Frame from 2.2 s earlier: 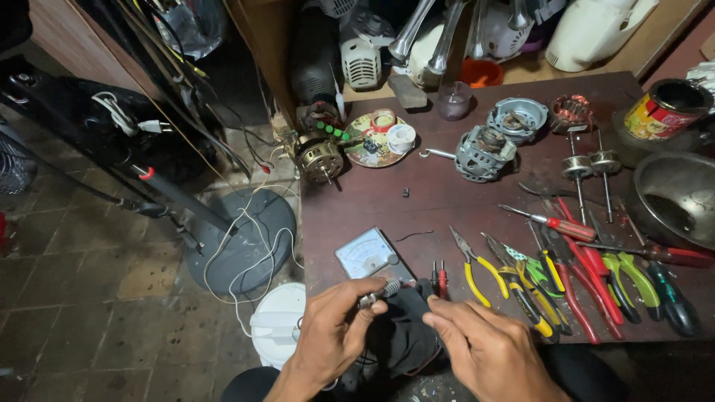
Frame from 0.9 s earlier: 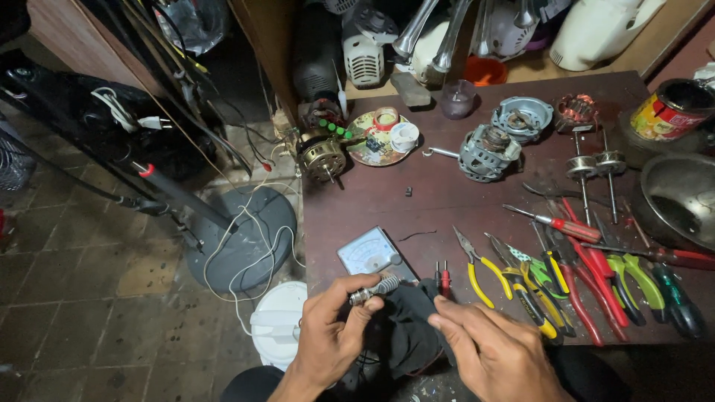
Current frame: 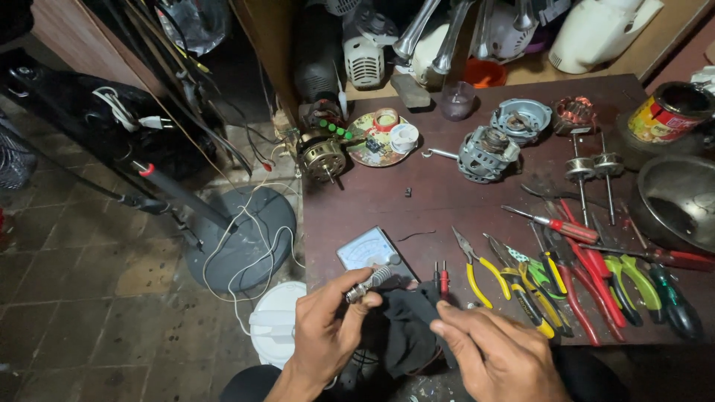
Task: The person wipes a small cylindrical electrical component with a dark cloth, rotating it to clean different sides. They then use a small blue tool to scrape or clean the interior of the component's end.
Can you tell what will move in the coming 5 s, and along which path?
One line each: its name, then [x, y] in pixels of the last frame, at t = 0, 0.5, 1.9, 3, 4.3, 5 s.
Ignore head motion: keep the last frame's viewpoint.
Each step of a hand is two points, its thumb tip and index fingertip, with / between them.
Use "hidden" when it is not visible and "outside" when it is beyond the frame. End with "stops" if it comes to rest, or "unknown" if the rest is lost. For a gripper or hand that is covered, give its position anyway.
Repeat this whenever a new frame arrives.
small ribbed metal cylindrical component: [369, 284] [381, 293] [376, 292] [392, 290] [422, 300] [421, 301]
dark cloth: [410, 326] [409, 328] [420, 325] [422, 316] [434, 322] [434, 322]
blue utility knife: hidden [473, 341] [495, 327] [482, 276] [474, 292] [479, 295]
left hand: [374, 297]/[367, 272] [387, 304]/[386, 282] [381, 306]/[370, 278] [399, 307]/[387, 277] [412, 325]/[395, 282] [410, 321]/[386, 275]
right hand: [443, 324]/[442, 313] [434, 324]/[432, 306] [456, 326]/[454, 310] [460, 294]/[463, 264] [442, 300]/[438, 274] [445, 307]/[447, 291]

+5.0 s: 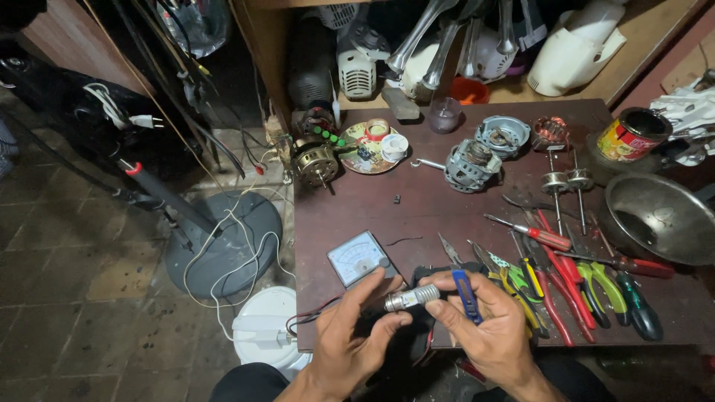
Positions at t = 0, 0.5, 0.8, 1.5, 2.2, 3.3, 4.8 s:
small ribbed metal cylindrical component: [411, 298] [415, 300] [416, 299] [414, 296] [413, 296] [375, 299] [360, 275]
blue utility knife: [465, 294] [468, 297] [467, 296] [463, 290] [460, 288] [417, 277] [397, 285]
left hand: [401, 316]/[379, 272] [406, 319]/[383, 274] [412, 321]/[395, 289] [412, 320]/[392, 289] [405, 315]/[379, 272] [386, 313]/[383, 285] [367, 295]/[373, 238]
right hand: [433, 305]/[436, 289] [434, 306]/[439, 286] [436, 303]/[438, 283] [432, 299]/[431, 276] [432, 297]/[432, 281] [410, 308]/[401, 288] [407, 298]/[388, 265]

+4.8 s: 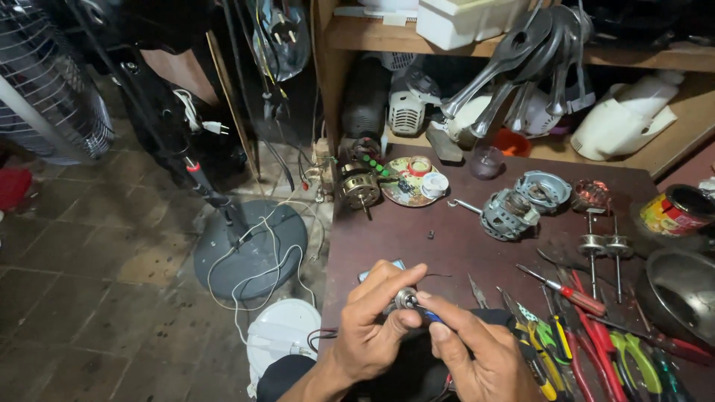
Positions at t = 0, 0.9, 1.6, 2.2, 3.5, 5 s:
small ribbed metal cylindrical component: [406, 299] [417, 304] stops
blue utility knife: [432, 317] [435, 322] [435, 326] [435, 326] [439, 334] [441, 325]
left hand: [412, 319]/[421, 268] [423, 326]/[432, 274] [424, 326]/[434, 278] [425, 327]/[434, 278] [423, 333]/[438, 282] [413, 321]/[440, 276]
right hand: [440, 331]/[425, 296] [445, 338]/[433, 298] [445, 341]/[431, 300] [444, 341]/[433, 300] [450, 345]/[435, 308] [450, 337]/[437, 300]

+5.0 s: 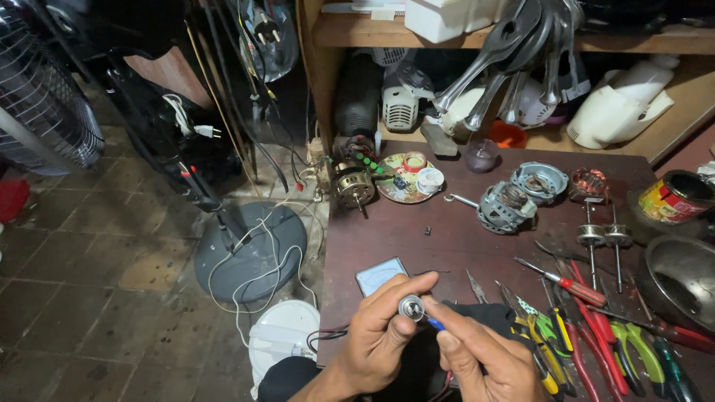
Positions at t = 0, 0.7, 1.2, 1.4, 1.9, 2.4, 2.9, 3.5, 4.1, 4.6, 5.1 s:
blue utility knife: [436, 324] [434, 326] [435, 326] [434, 327] [435, 324] [437, 323] [437, 322] [437, 322] [440, 323] [482, 345] [475, 336]
left hand: [405, 323]/[433, 274] [405, 324]/[435, 275] [414, 330]/[430, 276] [418, 329]/[426, 277] [426, 327]/[426, 278] [430, 326]/[423, 278] [427, 323]/[420, 276] [427, 324]/[420, 277] [432, 322]/[421, 279] [427, 331]/[432, 276] [438, 331]/[435, 297]
right hand: [445, 336]/[431, 299] [445, 338]/[430, 299] [446, 338]/[432, 300] [448, 338]/[430, 299] [447, 337]/[432, 299] [447, 336]/[434, 300] [447, 333]/[434, 298] [449, 333]/[436, 300] [451, 334]/[437, 301] [456, 332]/[450, 307] [451, 326]/[451, 315]

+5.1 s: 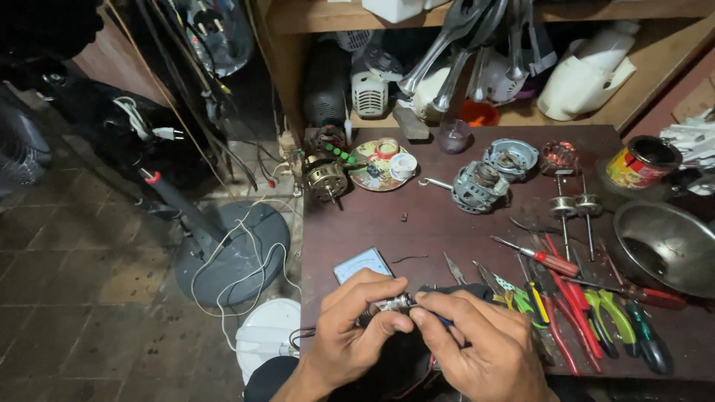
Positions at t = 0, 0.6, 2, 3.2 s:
blue utility knife: [445, 320] [443, 320] [414, 307] [416, 315]
left hand: [407, 320]/[403, 285] [406, 321]/[404, 283] [390, 313]/[397, 277] [390, 319]/[415, 301]

